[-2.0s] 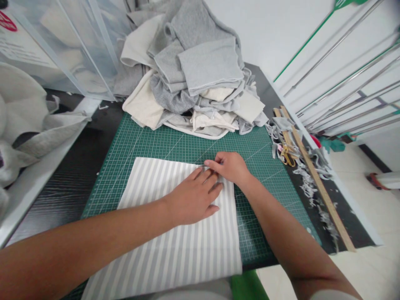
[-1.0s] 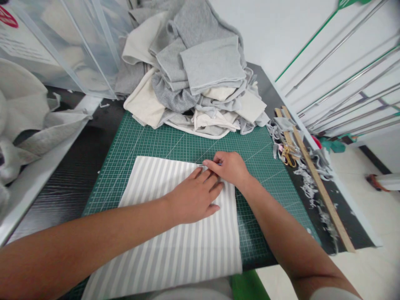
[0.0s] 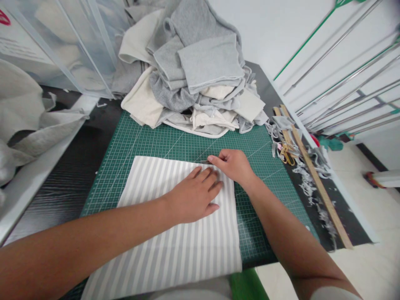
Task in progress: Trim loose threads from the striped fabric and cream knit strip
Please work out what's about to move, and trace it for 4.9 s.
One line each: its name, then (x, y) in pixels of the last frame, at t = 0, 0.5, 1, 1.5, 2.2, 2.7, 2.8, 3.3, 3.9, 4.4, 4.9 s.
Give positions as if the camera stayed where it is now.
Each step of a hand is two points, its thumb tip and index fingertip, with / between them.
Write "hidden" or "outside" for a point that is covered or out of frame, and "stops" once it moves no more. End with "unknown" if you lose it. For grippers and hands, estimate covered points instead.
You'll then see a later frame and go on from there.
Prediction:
right hand: (210, 157)/(221, 166) (207, 160)/(218, 167) (206, 160)/(218, 166) (204, 161)/(216, 166) (204, 160)/(215, 167) (205, 160)/(215, 167) (205, 159)/(214, 167) (202, 160)/(212, 167) (203, 158)/(212, 166) (205, 158)/(213, 167) (205, 158)/(215, 166)

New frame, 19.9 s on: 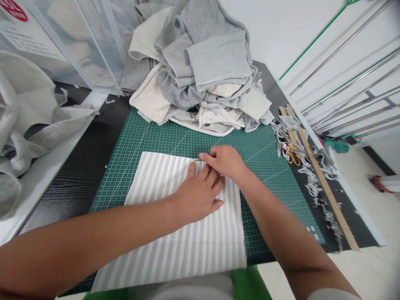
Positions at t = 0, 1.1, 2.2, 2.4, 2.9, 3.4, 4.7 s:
left hand: (224, 201)/(224, 177) (223, 201)/(224, 178) (224, 201)/(223, 178) (224, 201)/(224, 177) (223, 201)/(224, 177) (223, 200)/(224, 177) (217, 198)/(219, 176)
right hand: (200, 154)/(213, 163) (196, 154)/(208, 161) (199, 153)/(210, 161) (198, 153)/(209, 161) (199, 153)/(210, 162) (196, 153)/(207, 160) (206, 146)/(215, 159)

